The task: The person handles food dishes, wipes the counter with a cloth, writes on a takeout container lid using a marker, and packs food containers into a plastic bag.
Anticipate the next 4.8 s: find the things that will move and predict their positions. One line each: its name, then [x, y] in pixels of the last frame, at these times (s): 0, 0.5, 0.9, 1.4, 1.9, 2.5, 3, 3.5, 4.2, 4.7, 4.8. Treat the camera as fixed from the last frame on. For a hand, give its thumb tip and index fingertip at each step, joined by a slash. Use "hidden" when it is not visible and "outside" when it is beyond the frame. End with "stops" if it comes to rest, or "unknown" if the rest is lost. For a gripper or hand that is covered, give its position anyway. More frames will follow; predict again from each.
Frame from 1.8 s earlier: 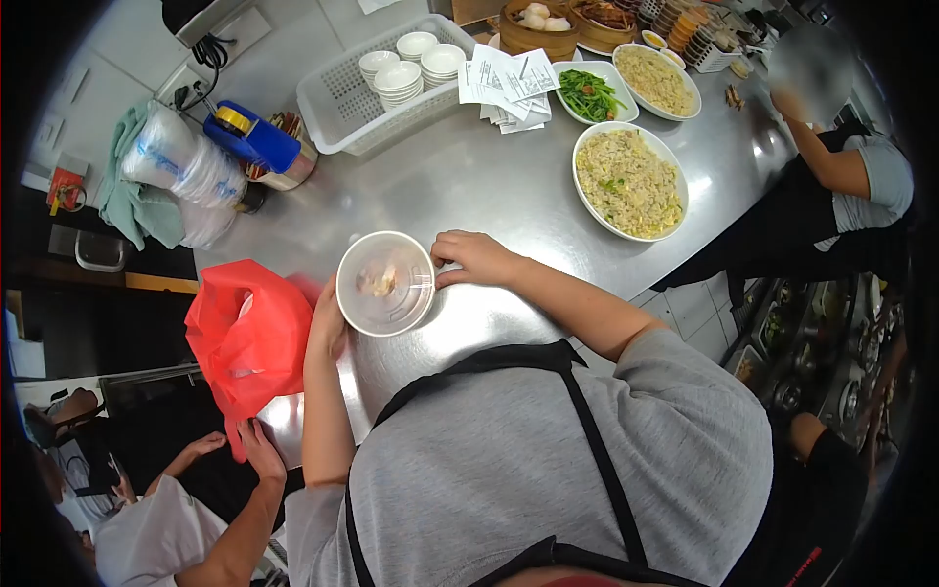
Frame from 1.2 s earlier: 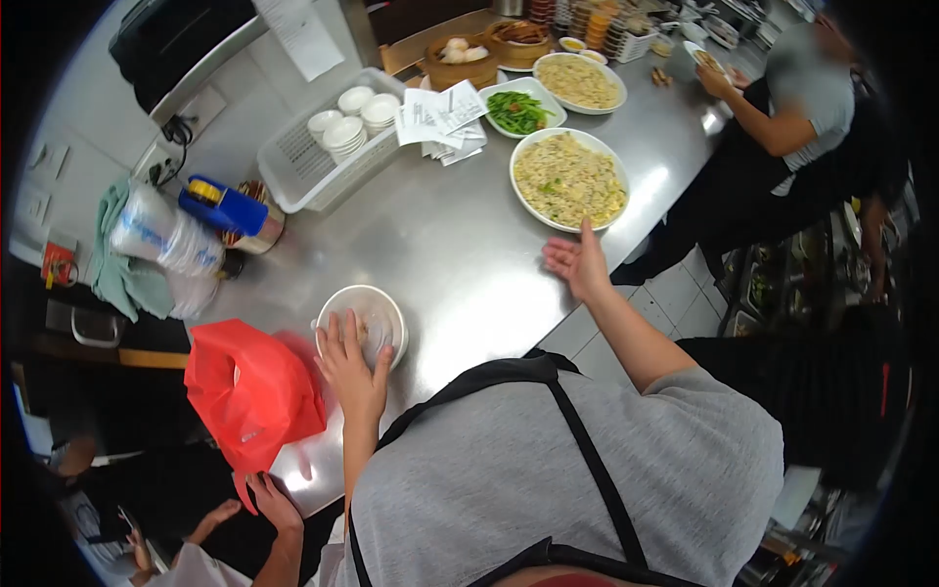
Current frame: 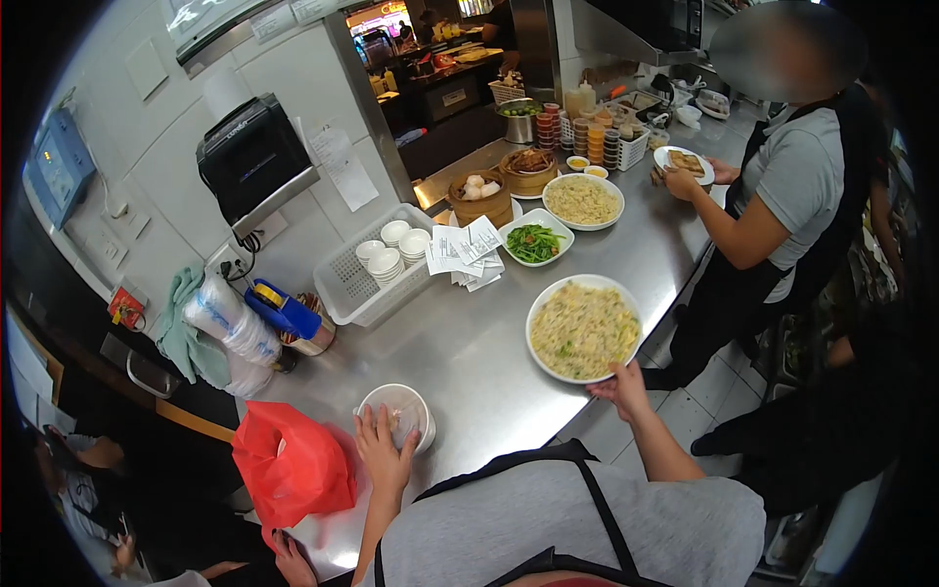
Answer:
large white plate of fried rice: [584, 329] [638, 266] [651, 249] [691, 138] stops
right hand: [613, 363]/[610, 357] [653, 294]/[649, 295] [658, 273]/[656, 277] [578, 270]/[577, 267] [575, 229]/[569, 227] [518, 296]/[516, 299] [371, 401]/[369, 377] [367, 337]/[360, 321] [355, 26]/[349, 18] [356, 8]/[353, 4] [358, 5]/outside

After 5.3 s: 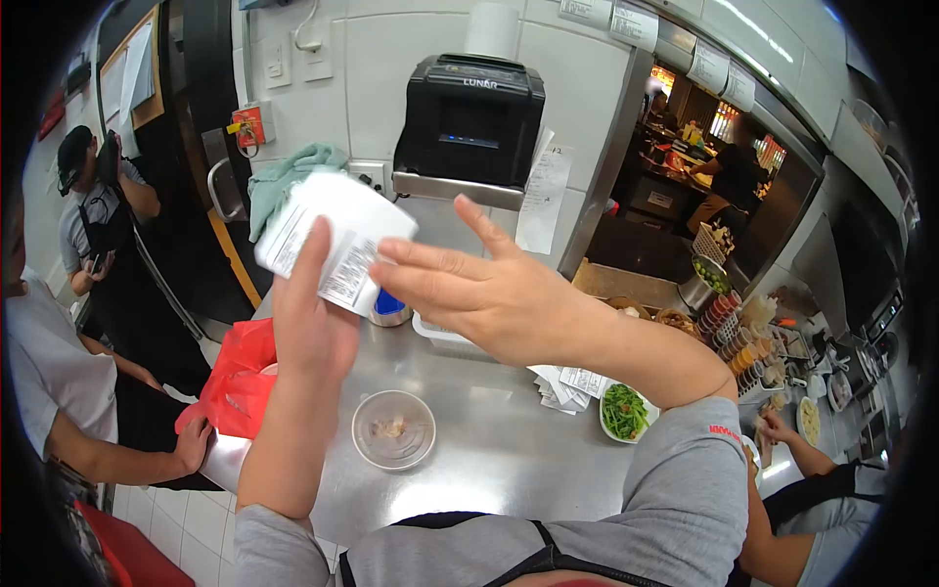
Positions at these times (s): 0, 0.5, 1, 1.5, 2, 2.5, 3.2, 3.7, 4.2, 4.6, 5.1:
printed order receipt: [336, 242] [292, 233] [292, 272] [298, 309] [304, 312] [333, 326] [398, 303] [439, 224] stops
left hand: [304, 230]/[330, 194] [277, 244]/[268, 207] [253, 290]/[246, 261] [275, 321]/[264, 300] [282, 323]/[270, 304] [303, 335]/[298, 310] [362, 317]/[378, 282] [404, 261]/[407, 233] [363, 399]/[361, 372] [393, 435]/[384, 399] [384, 448]/[384, 413]
right hand: [441, 303]/[405, 274] [344, 265]/[318, 258] [302, 272]/[287, 261] [385, 256]/[385, 265] [392, 271]/[389, 279] [372, 298]/[370, 309] [382, 269]/[394, 250] [433, 188]/[440, 156] [460, 323]/[472, 321] [392, 407]/[406, 381] [395, 247]/[397, 237]

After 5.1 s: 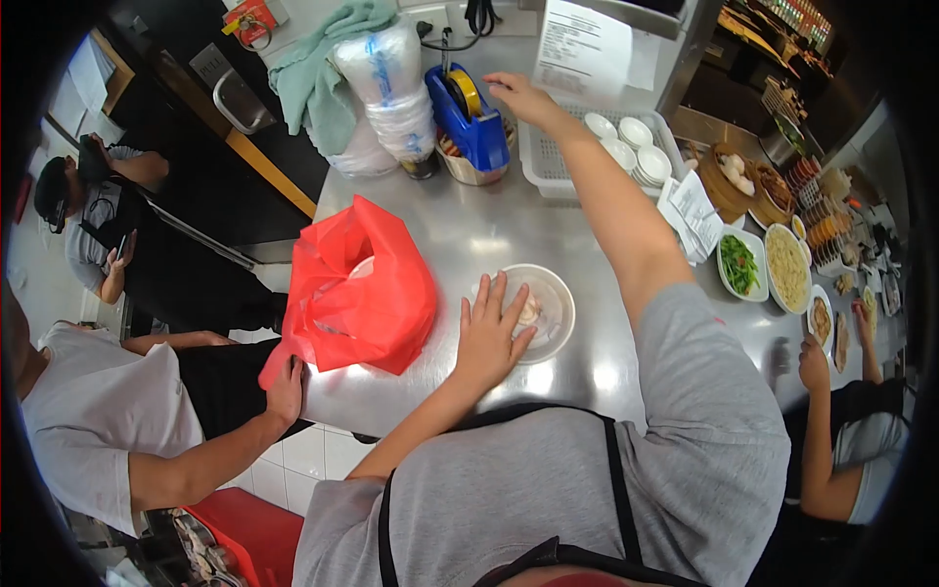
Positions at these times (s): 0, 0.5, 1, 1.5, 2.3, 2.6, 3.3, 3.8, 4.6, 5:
black marker pen: [446, 44] [427, 32] [469, 268] [791, 392] [530, 278] [533, 276] [543, 267] [544, 265] [549, 258] [559, 257]
left hand: [532, 331]/[526, 288] [531, 330]/[522, 285] [478, 316]/[457, 284] [525, 396]/[521, 398] [490, 322]/[480, 318] stops
right hand: [489, 91]/[486, 80] [427, 34]/[435, 35] [475, 269]/[473, 210] [858, 416]/[839, 385] [508, 299]/[512, 297] [510, 298]/[513, 296] [526, 285]/[532, 287] [528, 283]/[534, 284] [532, 277]/[539, 282] [540, 275]/[545, 277]

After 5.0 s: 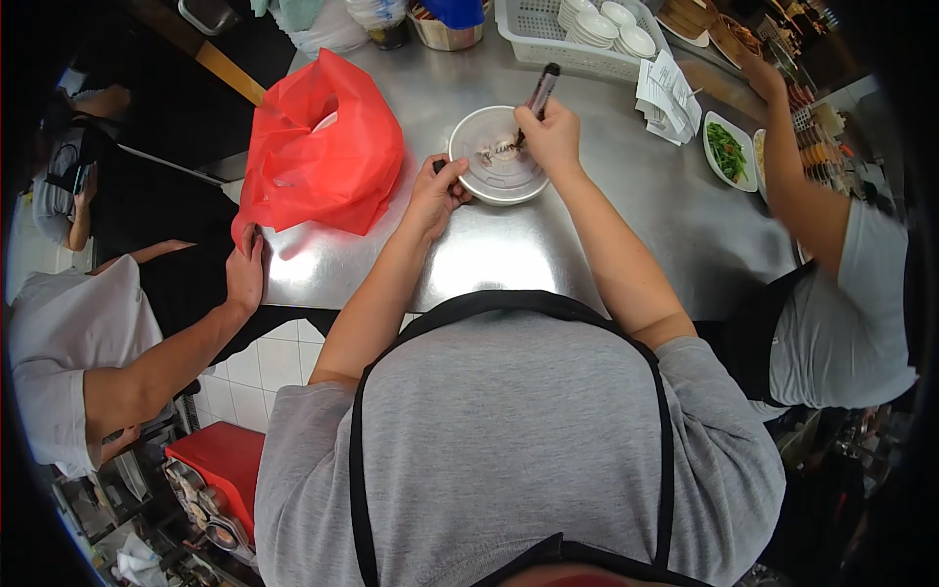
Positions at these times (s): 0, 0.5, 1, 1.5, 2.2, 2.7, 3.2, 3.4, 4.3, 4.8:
white takeout container with clear lid: [499, 154] [495, 151] [495, 151] [495, 151] [495, 151] [495, 151] [533, 182] [509, 176] [298, 175] [319, 146]
black marker pen: [537, 101] [525, 111] [607, 152] [590, 137] [571, 119] stops
red takeout bag: [323, 147] [323, 147] [323, 147] [334, 151] [361, 165] [368, 151] [369, 157] [360, 156] [381, 163] [348, 143]
left hand: [464, 159]/[455, 160] [494, 186]/[455, 132] [446, 158]/[415, 83] [369, 199]/[341, 174] [331, 168]/[325, 151] [324, 205]/[333, 178] [280, 205]/[276, 158] [283, 197]/[276, 140] [259, 163]/[251, 151] [247, 151]/[233, 120]
right hand: [517, 109]/[523, 114] [484, 125]/[492, 131] [577, 154]/[587, 165] [499, 102]/[502, 76] [390, 177]/[364, 168] [513, 95]/[515, 75] [573, 167]/[578, 172] [557, 143]/[556, 146] [330, 119]/[341, 113] [341, 108]/[355, 100]

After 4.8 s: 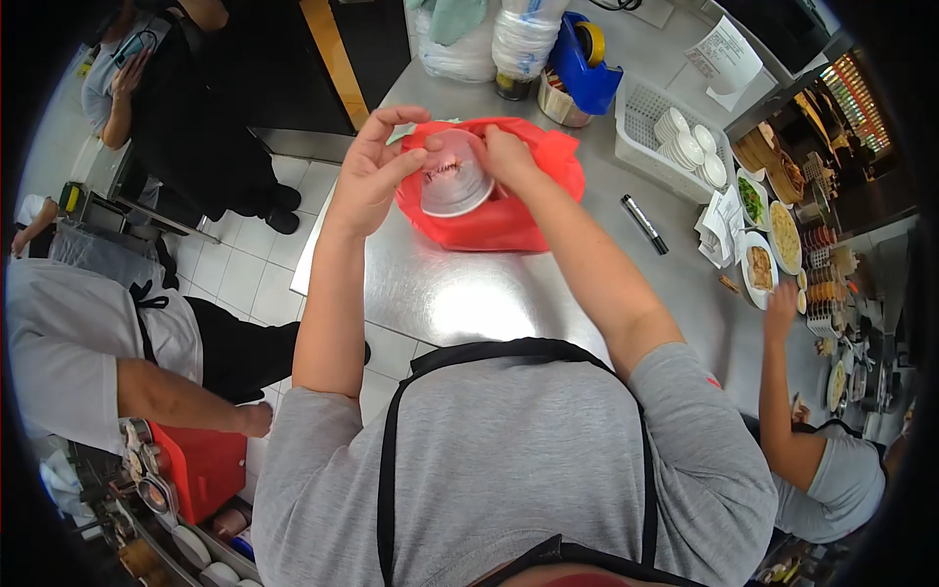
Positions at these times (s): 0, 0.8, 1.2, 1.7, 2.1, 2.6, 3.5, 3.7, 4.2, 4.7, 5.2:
white takeout container with clear lid: [452, 173] [478, 194] stops
black marker pen: [643, 223] [643, 223] [643, 223] [643, 223] [643, 223] [643, 223] [617, 252] [673, 232] [645, 40] [603, 11] [596, 8]
red takeout bag: [491, 186] [497, 193] [490, 185] [495, 202] [502, 205] [522, 185] [565, 159] [552, 163] [517, 190] stops
left hand: [413, 150]/[406, 109] [462, 191]/[462, 178] [458, 185]/[457, 175] [449, 210]/[462, 199] [474, 207]/[482, 188] [425, 68]/[425, 46] [556, 174]/[580, 129] [522, 215]/[520, 204] [469, 252]/[461, 221] [454, 230]/[448, 209] [468, 228]/[469, 208]
right hand: [470, 142]/[481, 139] [494, 237]/[495, 244] [475, 229]/[467, 207] [489, 255]/[469, 219] [508, 216]/[515, 189] [669, 166]/[662, 163] [626, 263]/[631, 251] [670, 243]/[681, 236] [639, 40]/[639, 39] [589, 11]/[600, 16] [576, 13]/[583, 15]

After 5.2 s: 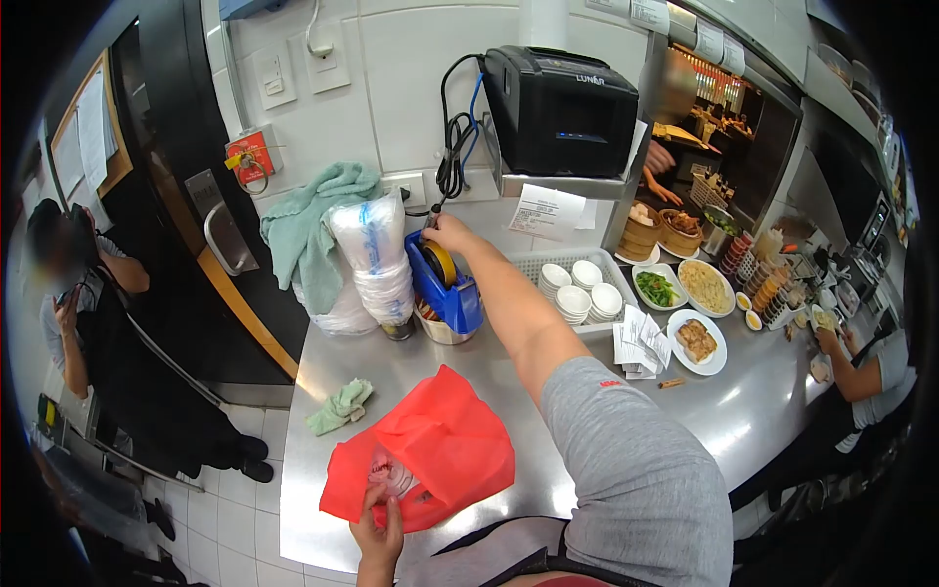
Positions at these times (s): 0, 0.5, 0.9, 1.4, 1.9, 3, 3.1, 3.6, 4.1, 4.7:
printed order receipt: [547, 213] [547, 213] [547, 213] [547, 213] [547, 213] [547, 213] [547, 213] [553, 237] stops
black marker pen: [434, 214] [409, 224] hidden hidden hidden hidden hidden hidden hidden hidden
red takeout bag: [425, 452] [428, 449] [433, 453] [455, 481] stops
left hand: [391, 501]/[383, 490] [399, 495]/[393, 486] [406, 505]/[402, 497] [484, 537]/[487, 534] [535, 519]/[533, 503] [541, 511]/[541, 500] [547, 512]/[550, 497] [548, 456]/[550, 437] [530, 281]/[520, 273] [526, 263]/[519, 257]
right hand: [418, 233]/[426, 228] [405, 243]/[410, 230] [443, 299]/[446, 269] [542, 519]/[540, 508] [567, 532]/[564, 521] [592, 429]/[601, 402] [602, 385]/[630, 337] [572, 268]/[589, 238] stops

